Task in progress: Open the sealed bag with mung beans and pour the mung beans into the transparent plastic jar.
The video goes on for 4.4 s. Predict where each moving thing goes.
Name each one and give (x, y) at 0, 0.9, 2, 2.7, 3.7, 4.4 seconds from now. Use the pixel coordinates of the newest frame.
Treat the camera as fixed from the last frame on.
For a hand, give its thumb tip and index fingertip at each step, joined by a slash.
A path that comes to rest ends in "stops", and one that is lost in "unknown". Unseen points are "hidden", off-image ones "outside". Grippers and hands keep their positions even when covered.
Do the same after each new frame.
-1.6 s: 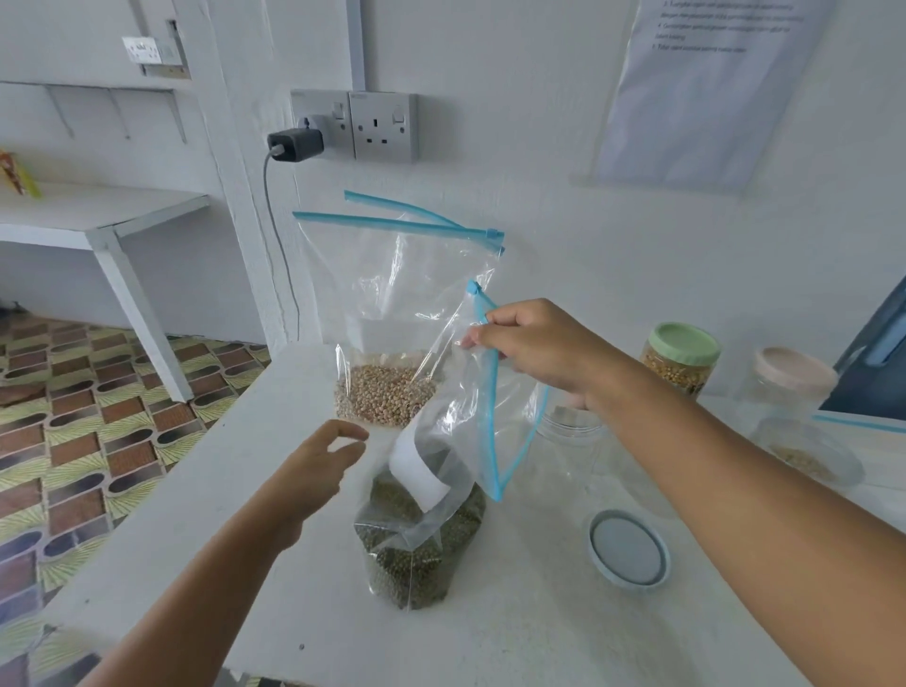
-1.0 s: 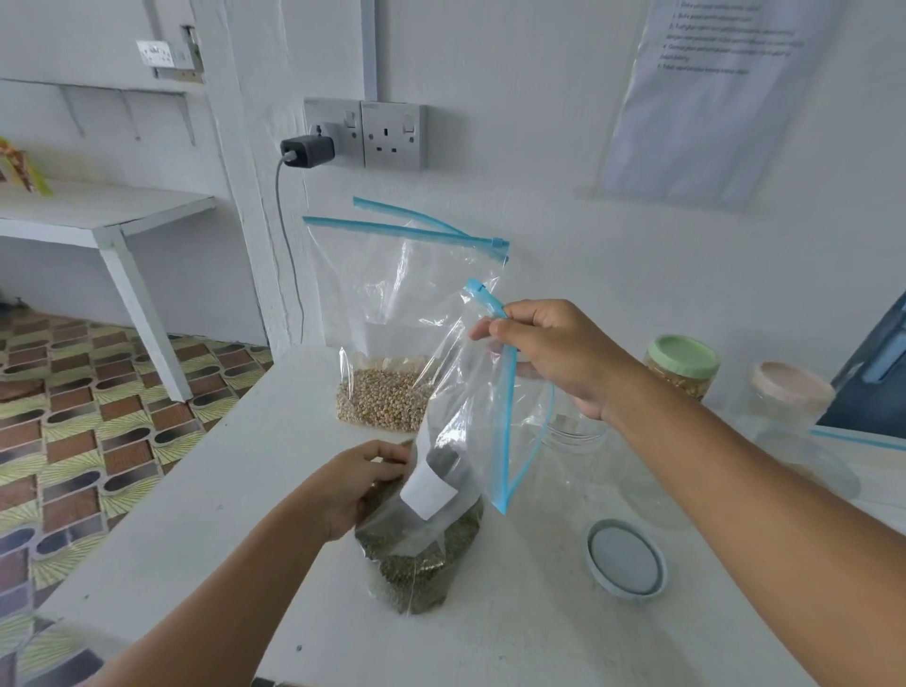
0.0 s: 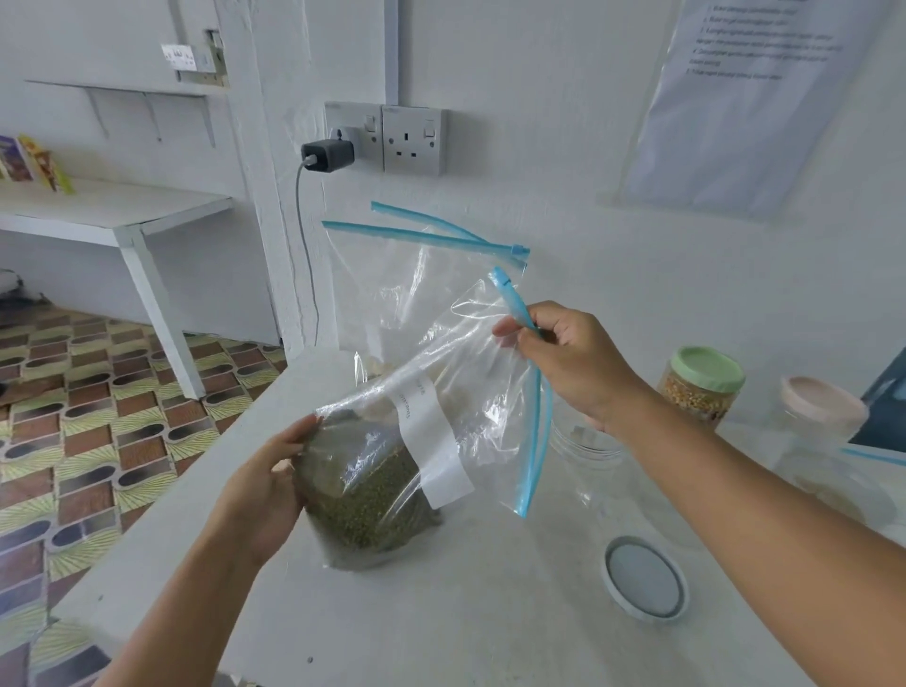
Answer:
clear zip bag of green mung beans: (420, 433) (420, 422) (421, 424) (422, 425) (426, 409) (427, 406)
left hand: (302, 447)/(322, 421) (314, 422)/(323, 404) (286, 389)/(283, 369) (297, 391)/(297, 376) (289, 386)/(306, 369) (296, 371)/(324, 352)
right hand: (520, 335)/(496, 330) (527, 337)/(505, 329) (536, 341)/(514, 334) (542, 342)/(525, 334) (546, 340)/(526, 333) (545, 352)/(524, 343)

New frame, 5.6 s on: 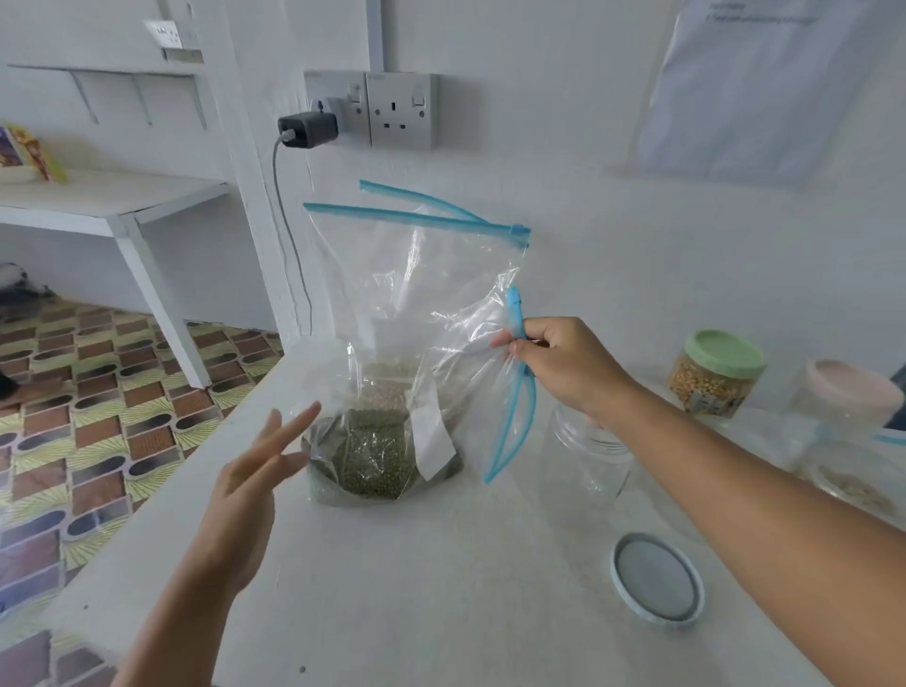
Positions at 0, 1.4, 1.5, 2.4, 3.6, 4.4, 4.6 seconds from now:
clear zip bag of green mung beans: (418, 408) (413, 405) (412, 405) (402, 348) (412, 427) (398, 439) (402, 439)
left hand: (307, 463)/(320, 411) (344, 406)/(349, 397) (339, 402)/(344, 393) (308, 331)/(316, 332) (440, 327)/(446, 318) (392, 335)/(427, 336) (396, 357)/(423, 360)
right hand: (516, 340)/(490, 340) (505, 338)/(481, 341) (507, 336)/(483, 340) (536, 236)/(514, 250) (458, 328)/(442, 324) (445, 439)/(428, 426) (475, 388)/(445, 408)

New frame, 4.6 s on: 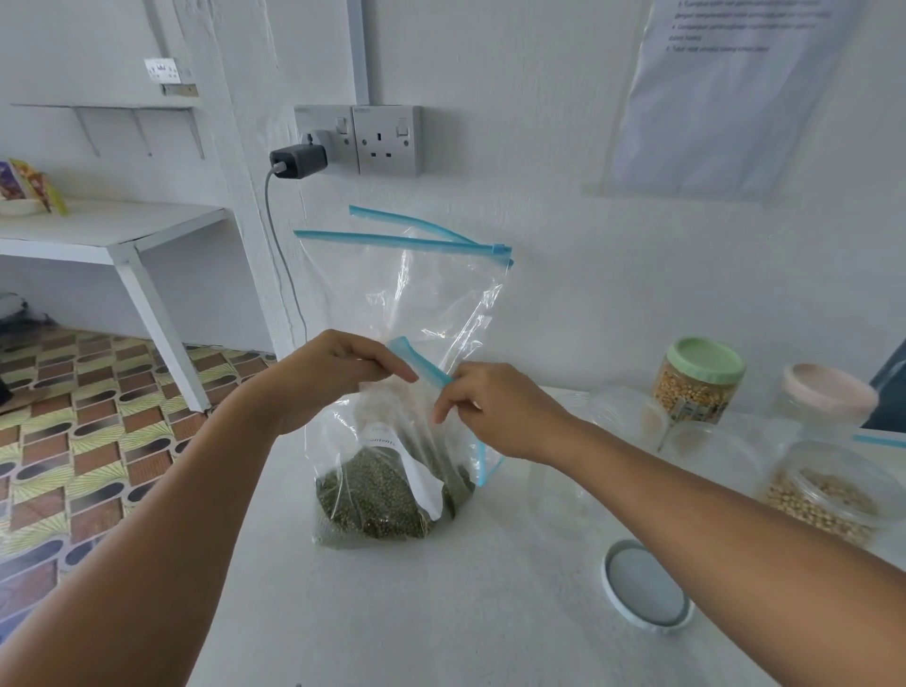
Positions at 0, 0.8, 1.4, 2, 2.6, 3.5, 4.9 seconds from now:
clear zip bag of green mung beans: (392, 453) (392, 429) (401, 444) (412, 440) (397, 390) (436, 320) (452, 300)
left hand: (385, 373)/(411, 375) (366, 330)/(385, 316) (383, 362)/(405, 350) (349, 472)/(359, 465) (319, 417)/(322, 421) (358, 295)/(343, 300) (358, 235)/(344, 241)
right hand: (462, 401)/(434, 421) (501, 390)/(472, 417) (428, 376)/(402, 386) (446, 371)/(421, 379) (462, 307)/(432, 311) (572, 261)/(546, 253) (582, 270)/(562, 255)

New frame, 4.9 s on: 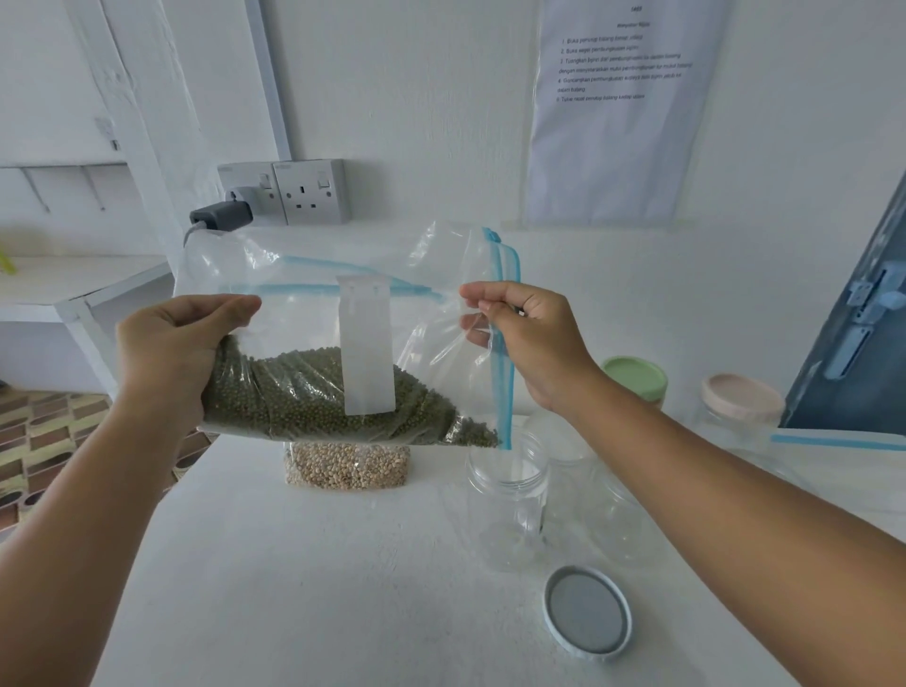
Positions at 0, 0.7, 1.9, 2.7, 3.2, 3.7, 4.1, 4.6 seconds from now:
clear zip bag of green mung beans: (361, 347) (364, 339) (363, 337) (358, 325) (363, 330) (366, 331) (369, 333) (371, 337)
left hand: (260, 293)/(247, 299) (270, 267)/(253, 268) (270, 259)/(255, 261) (266, 238)/(250, 240) (273, 244)/(257, 245) (277, 245)/(261, 244) (282, 247)/(267, 247) (298, 279)/(280, 262)
right hand: (487, 308)/(465, 295) (498, 312)/(478, 299) (498, 312)/(477, 301) (492, 304)/(473, 290) (494, 309)/(475, 297) (497, 311)/(479, 299) (502, 315)/(483, 301) (503, 318)/(484, 304)

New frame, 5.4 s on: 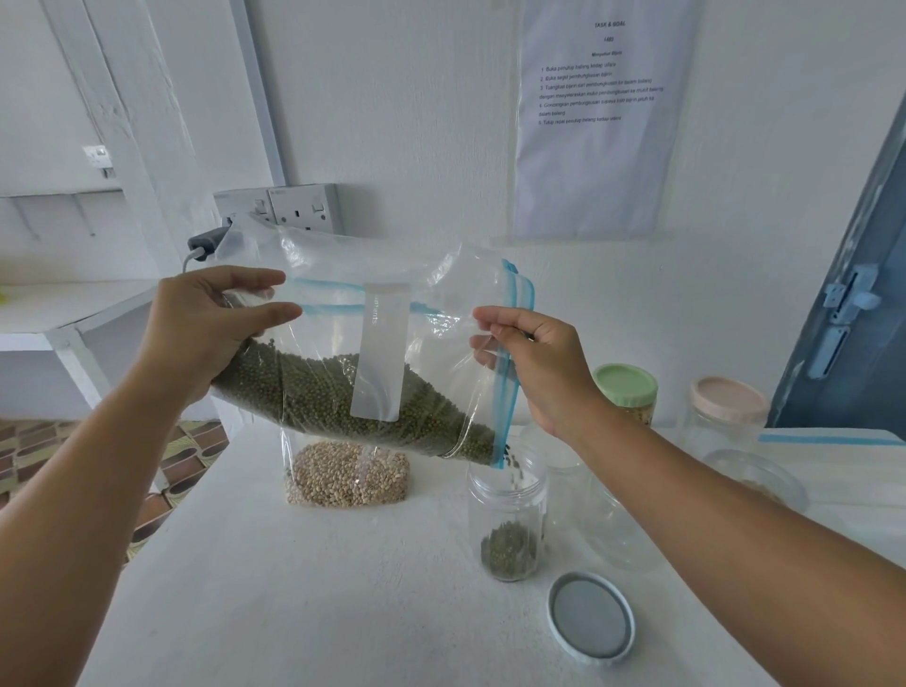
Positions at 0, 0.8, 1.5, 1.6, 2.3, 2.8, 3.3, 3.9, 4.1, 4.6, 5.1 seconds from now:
left hand: (302, 309)/(285, 277) (289, 292)/(271, 260) (282, 285)/(264, 254) (283, 286)/(266, 257) (288, 286)/(273, 257) (295, 285)/(278, 258) (288, 283)/(271, 255) (290, 282)/(272, 253) (291, 281)/(275, 254) (293, 282)/(277, 255) (299, 285)/(277, 255)

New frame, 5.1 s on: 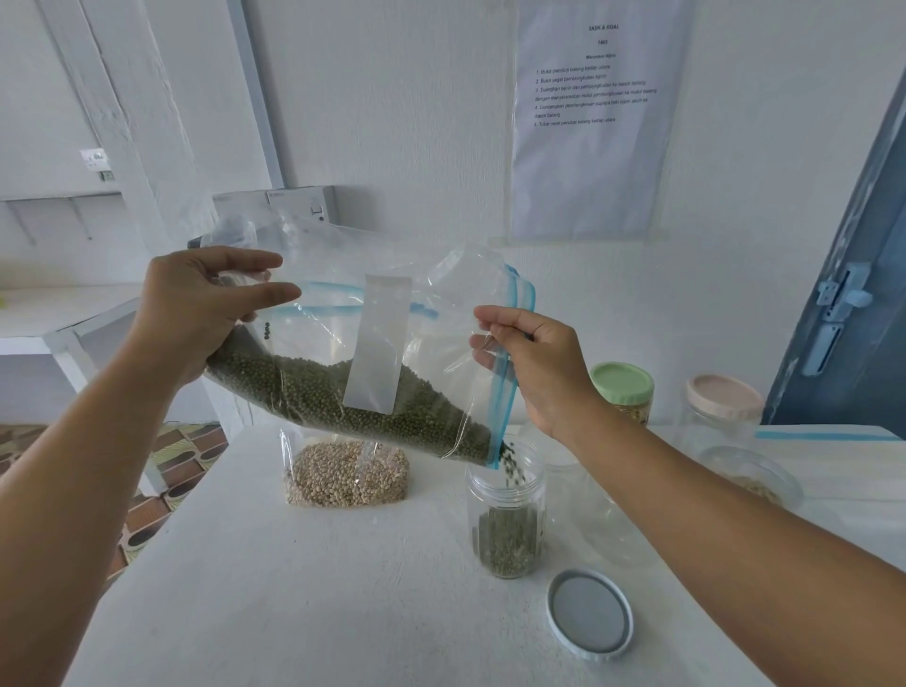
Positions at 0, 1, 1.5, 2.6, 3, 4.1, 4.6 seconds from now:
clear zip bag of green mung beans: (368, 347) (366, 341) (365, 334) (362, 335) (356, 326) (361, 329) (365, 330)
left hand: (298, 286)/(277, 256) (292, 274)/(275, 246) (291, 263)/(273, 233) (283, 264)/(265, 238) (277, 251)/(261, 226) (279, 250)/(264, 226) (284, 255)/(268, 227)

